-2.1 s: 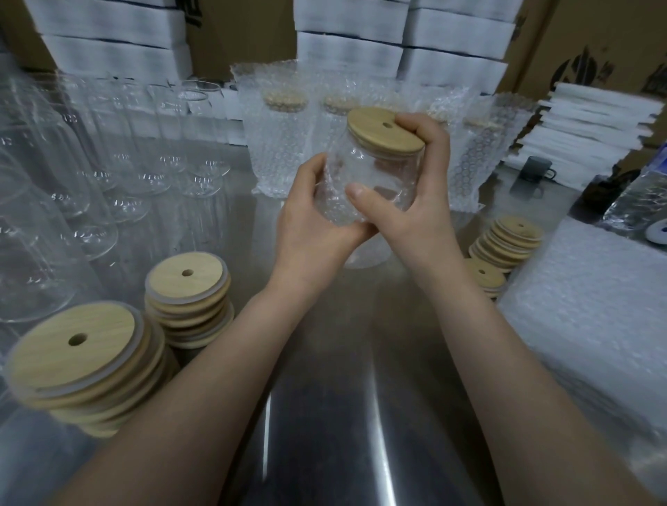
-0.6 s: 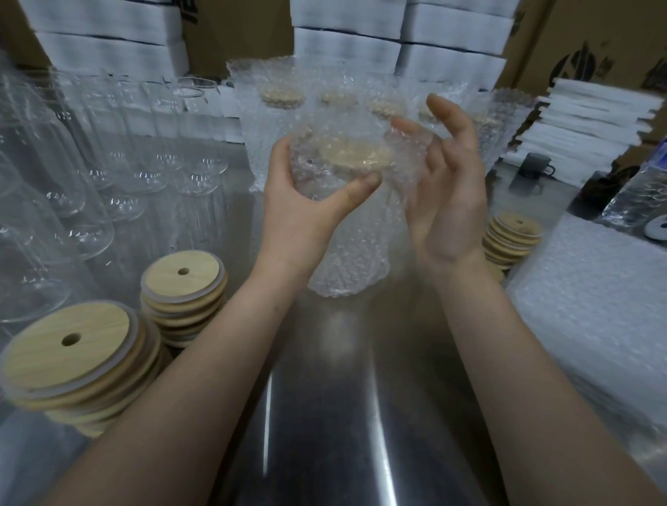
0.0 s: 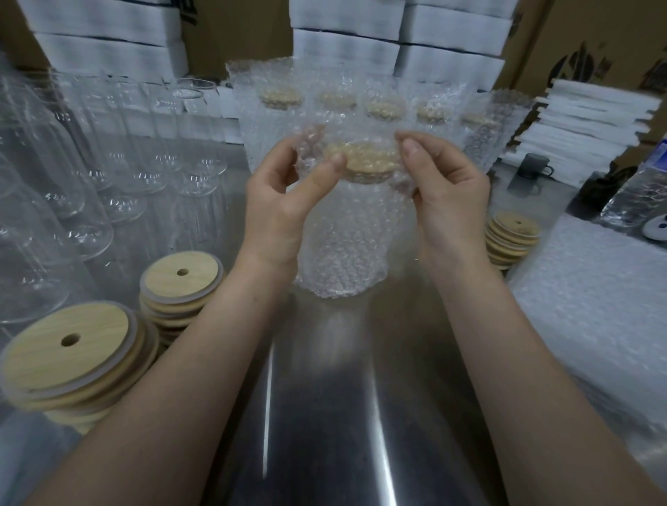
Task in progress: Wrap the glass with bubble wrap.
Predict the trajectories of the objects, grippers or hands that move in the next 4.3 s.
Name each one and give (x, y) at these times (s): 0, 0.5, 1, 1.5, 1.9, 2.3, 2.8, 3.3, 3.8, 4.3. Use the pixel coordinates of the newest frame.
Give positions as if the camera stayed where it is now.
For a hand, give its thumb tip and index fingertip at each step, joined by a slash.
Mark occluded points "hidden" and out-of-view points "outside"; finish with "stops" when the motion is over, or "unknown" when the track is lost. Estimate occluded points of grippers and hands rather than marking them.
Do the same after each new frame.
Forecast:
glass with wooden lid: (352, 214) (352, 214) (352, 218) (350, 219) (352, 218) (348, 216) (348, 209) (366, 202) (394, 196) (385, 192)
bubble wrap pouch: (352, 203) (353, 201) (353, 208) (351, 209) (352, 210) (348, 213) (348, 209) (364, 204) (388, 198) (383, 190)
left hand: (341, 155)/(337, 137) (325, 148)/(318, 145) (317, 149)/(294, 151) (308, 154)/(316, 138) (307, 145)/(309, 138) (307, 163)/(306, 141) (319, 179)/(311, 132) (324, 176)/(344, 138) (325, 189)/(338, 197) (328, 205)/(360, 208)
right hand: (402, 151)/(400, 139) (418, 141)/(422, 132) (413, 138)/(419, 151) (411, 148)/(414, 143) (414, 148)/(418, 148) (399, 164)/(406, 157) (396, 161)/(385, 146) (337, 174)/(406, 133) (375, 154)/(444, 127) (370, 157)/(439, 132)

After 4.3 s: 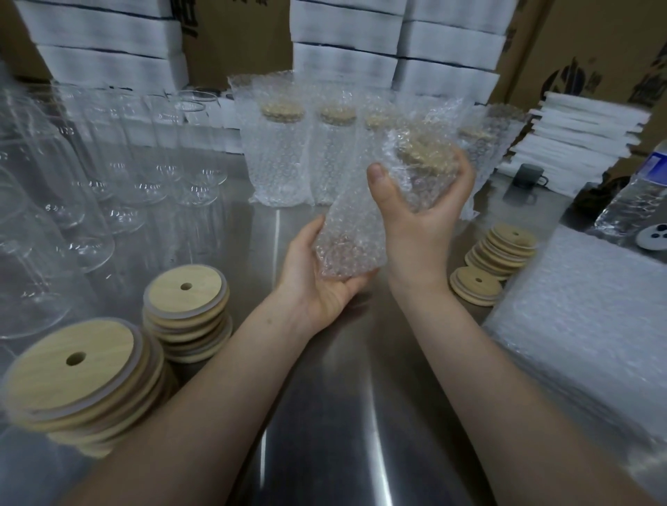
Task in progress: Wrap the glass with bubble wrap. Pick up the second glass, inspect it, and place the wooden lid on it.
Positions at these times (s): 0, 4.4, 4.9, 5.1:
glass with wooden lid: (386, 206) (477, 186) stops
bubble wrap pouch: (384, 203) (480, 179) stops
clear drinking glass: (193, 155) (238, 152) (356, 221) (359, 221)
left hand: (329, 218)/(361, 220) (299, 216)/(315, 215) (313, 192)/(352, 215) (355, 217)/(349, 212)
right hand: (371, 172)/(438, 148) (287, 129)/(288, 118) (389, 170)/(377, 163) (391, 176)/(380, 171)

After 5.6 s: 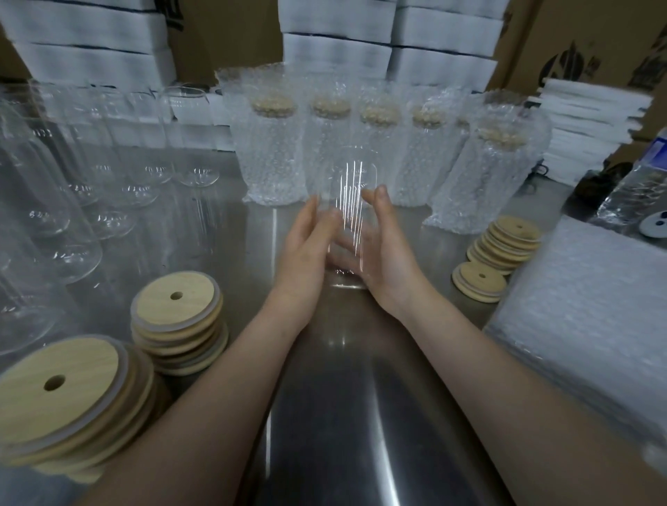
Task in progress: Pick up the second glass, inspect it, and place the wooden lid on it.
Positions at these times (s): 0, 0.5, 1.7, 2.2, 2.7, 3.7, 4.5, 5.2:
clear drinking glass: (349, 219) (339, 223) (348, 215) (334, 228) (345, 229) (337, 230) (342, 235) (344, 230)
left hand: (336, 219)/(342, 200) (369, 214)/(312, 185) (315, 192)/(306, 155) (360, 203)/(305, 178) (326, 187)/(340, 197) (341, 191)/(321, 183) (287, 189)/(325, 184) (333, 181)/(338, 186)
right hand: (370, 187)/(350, 194) (356, 183)/(341, 193) (385, 180)/(345, 189) (363, 178)/(319, 203) (362, 195)/(337, 215) (360, 174)/(338, 187) (370, 185)/(327, 199) (388, 180)/(348, 181)

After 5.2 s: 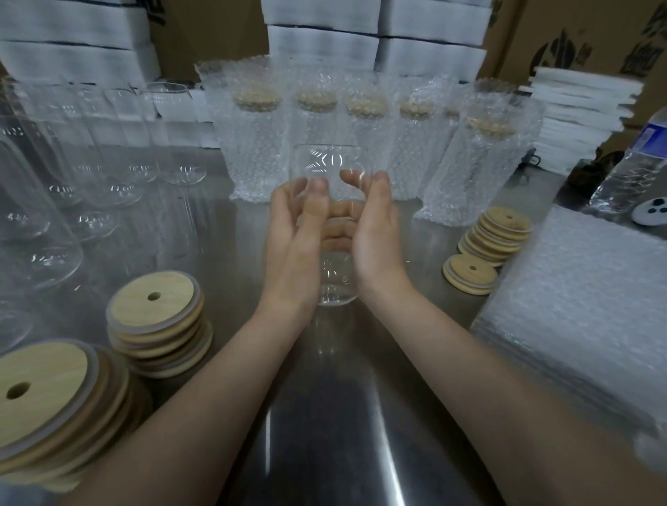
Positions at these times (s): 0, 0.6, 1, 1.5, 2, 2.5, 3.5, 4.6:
clear drinking glass: (329, 224) (329, 224) (338, 232) (335, 226) (327, 223) (325, 210) (333, 209) (312, 201)
left hand: (313, 174)/(322, 179) (292, 168)/(323, 184) (280, 172)/(328, 181) (271, 173)/(325, 175) (361, 202)/(314, 155) (365, 238)/(324, 164) (372, 240)/(315, 168) (351, 223)/(282, 161)
right hand: (373, 172)/(332, 175) (365, 169)/(329, 188) (353, 209)/(342, 196) (367, 146)/(327, 158) (346, 167)/(339, 155) (340, 173)/(351, 168) (364, 173)/(377, 163) (318, 193)/(345, 170)

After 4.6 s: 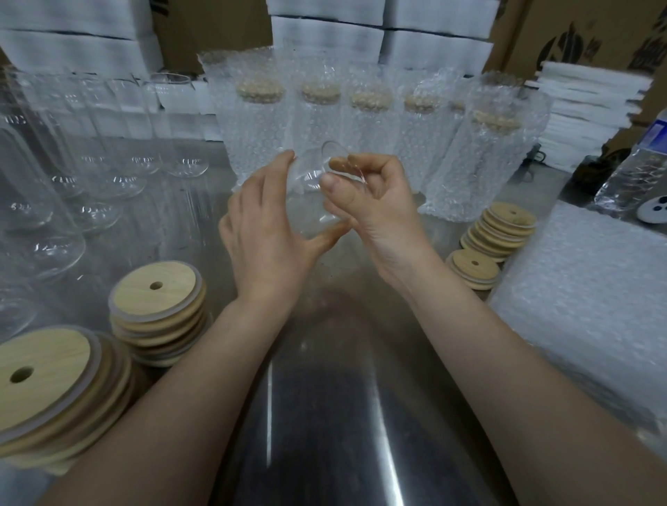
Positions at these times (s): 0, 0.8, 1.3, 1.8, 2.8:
clear drinking glass: (315, 193) (274, 184) (266, 180) (274, 179) (301, 200)
left hand: (353, 215)/(284, 152) (299, 160)/(242, 166) (264, 157)/(266, 180) (303, 167)/(277, 173) (252, 163)/(338, 184)
right hand: (321, 185)/(349, 162) (339, 181)/(333, 189) (294, 236)/(310, 154) (327, 176)/(324, 151) (287, 235)/(315, 157)

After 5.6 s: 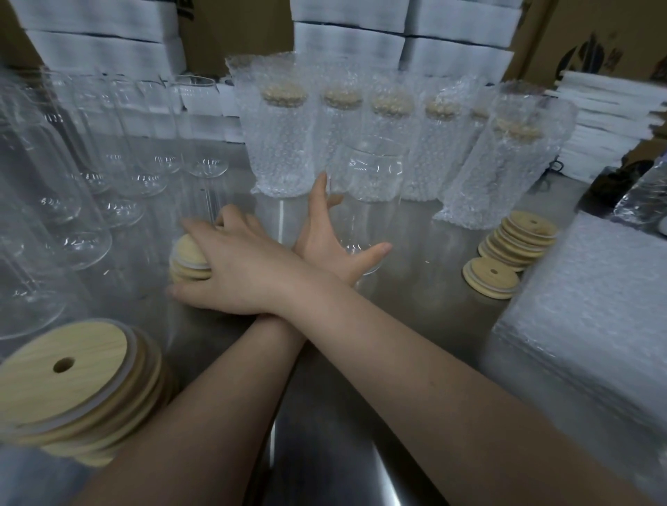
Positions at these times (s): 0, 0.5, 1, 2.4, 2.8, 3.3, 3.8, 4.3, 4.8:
clear drinking glass: (365, 209) (342, 200) (300, 190) (296, 194) stops
round wooden lid with hole: hidden hidden (364, 197) (380, 213) (378, 212) (395, 202) (377, 214) (389, 195) (390, 197)
left hand: (391, 246)/(324, 171) (367, 231)/(303, 178) (343, 224)/(267, 171) (375, 238)/(378, 181) (373, 234)/(398, 200) (380, 207)/(382, 200) (350, 200)/(357, 193) (392, 223)/(387, 170) (414, 232)/(422, 201)

